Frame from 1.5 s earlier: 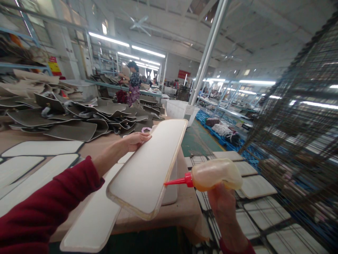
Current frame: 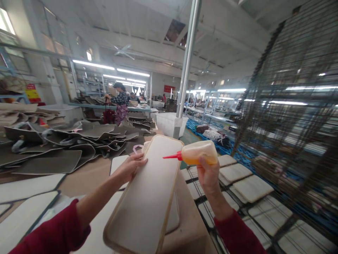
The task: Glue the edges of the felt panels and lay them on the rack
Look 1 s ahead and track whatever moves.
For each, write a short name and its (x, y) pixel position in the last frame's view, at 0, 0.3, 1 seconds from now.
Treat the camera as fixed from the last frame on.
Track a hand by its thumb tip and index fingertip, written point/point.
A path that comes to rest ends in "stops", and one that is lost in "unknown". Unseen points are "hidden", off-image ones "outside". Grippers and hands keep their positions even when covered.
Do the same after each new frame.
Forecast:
glue squeeze bottle with red nozzle: (198, 153) (188, 180) (203, 174)
right hand: (200, 154)/(205, 148) (191, 184)/(195, 171) (200, 180)/(210, 169)

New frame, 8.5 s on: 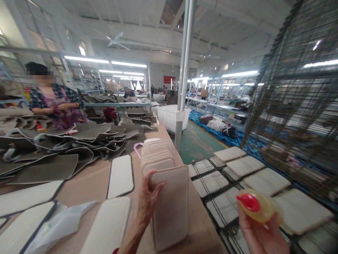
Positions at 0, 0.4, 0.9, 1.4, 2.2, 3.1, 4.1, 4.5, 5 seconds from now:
glue squeeze bottle with red nozzle: (260, 207) (285, 206) outside outside (334, 190) (278, 186) (305, 202) (311, 210) (303, 210)
white rounded felt panel: (171, 206) (182, 216) (170, 198) (192, 162) outside (166, 244) (160, 246) (150, 240) (151, 243)
left hand: (161, 181)/(152, 170) (176, 194)/(168, 183) (192, 177)/(190, 166) (175, 129)/(164, 115) outside outside (213, 243)/(225, 239) (206, 223)/(214, 222) (203, 211)/(205, 216)
right hand: (271, 208)/(252, 197) (314, 210)/(289, 194) outside outside outside/(315, 156) (306, 197)/(261, 155) (332, 214)/(286, 161) outside/(308, 174) (337, 236)/(290, 174)

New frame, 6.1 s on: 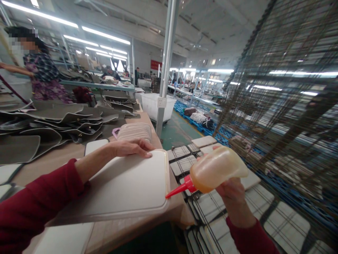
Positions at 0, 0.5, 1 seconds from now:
glue squeeze bottle with red nozzle: (216, 170) (219, 166) (225, 168)
left hand: (154, 157)/(158, 161) (151, 153)/(156, 155) (149, 148)/(155, 146)
right hand: (224, 179)/(217, 149) (227, 173)/(221, 145) (228, 172)/(225, 150)

